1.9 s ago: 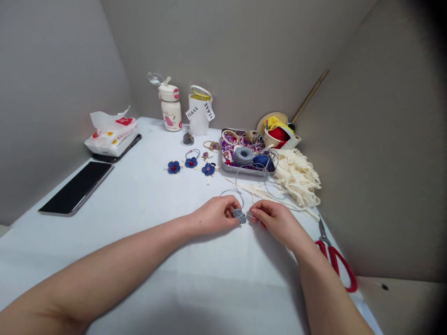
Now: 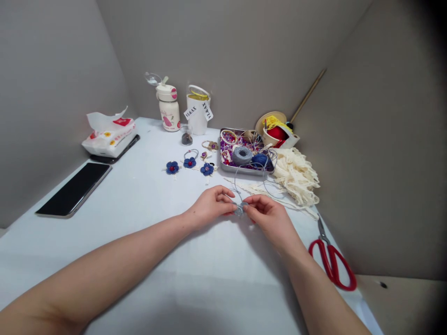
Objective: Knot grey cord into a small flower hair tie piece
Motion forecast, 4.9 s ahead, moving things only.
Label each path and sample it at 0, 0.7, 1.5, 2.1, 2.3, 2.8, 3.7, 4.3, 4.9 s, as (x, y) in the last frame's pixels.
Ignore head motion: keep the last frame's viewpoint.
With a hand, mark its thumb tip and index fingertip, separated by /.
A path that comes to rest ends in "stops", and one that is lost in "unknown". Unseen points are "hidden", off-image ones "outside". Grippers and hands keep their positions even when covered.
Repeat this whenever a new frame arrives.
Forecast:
grey heart hair tie: (240, 209) (238, 204) (239, 203) (241, 204) (237, 200) (235, 199) (238, 206) (237, 207) (238, 211)
left hand: (238, 207)/(234, 198) (238, 201)/(233, 202) (240, 201)/(235, 203) (242, 204)/(241, 201) (238, 199)/(237, 201) (233, 198)/(233, 198) (238, 203)/(235, 205) (239, 204)/(235, 204) (237, 207)/(234, 209)

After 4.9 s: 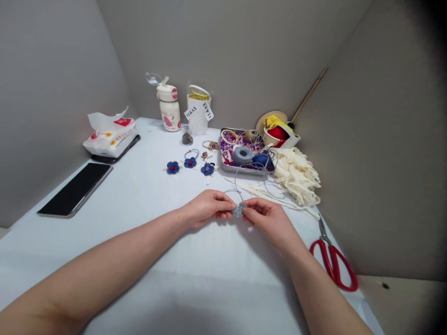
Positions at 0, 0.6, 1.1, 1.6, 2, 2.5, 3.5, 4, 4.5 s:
grey heart hair tie: (238, 211) (238, 213) (233, 224) stops
thin grey cord: (235, 191) (235, 191) (235, 191) (235, 191) (235, 191) (232, 189) (225, 179) (220, 177) (224, 182)
left hand: (238, 207)/(235, 209) (239, 212)/(235, 211) (232, 213)/(233, 213) (229, 203)/(233, 206) (211, 174)/(214, 173) (225, 195)/(223, 191) (217, 179)/(218, 181) (211, 175)/(213, 177) (222, 188)/(230, 180)
right hand: (241, 209)/(240, 207) (241, 210)/(241, 209) (249, 212)/(244, 214) (253, 199)/(251, 203) (258, 194)/(255, 196) (250, 204)/(243, 198) (251, 199)/(247, 198) (225, 181)/(225, 181) (223, 187)/(222, 190)

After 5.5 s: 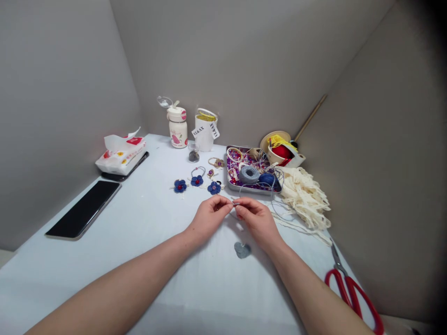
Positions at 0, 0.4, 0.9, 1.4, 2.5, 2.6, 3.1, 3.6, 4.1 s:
left hand: (233, 205)/(232, 208) (234, 208)/(235, 208) (237, 208)/(233, 213) (236, 207)/(235, 212) (225, 193)/(223, 196) (218, 187)/(217, 190) (232, 206)/(231, 208) (233, 210)/(232, 213) (233, 210)/(230, 211)
right hand: (237, 208)/(235, 204) (237, 206)/(235, 207) (237, 211)/(234, 212) (237, 209)/(236, 211) (239, 206)/(236, 206) (239, 206)/(236, 206) (237, 209)/(235, 208) (237, 211)/(236, 214) (234, 210)/(233, 210)

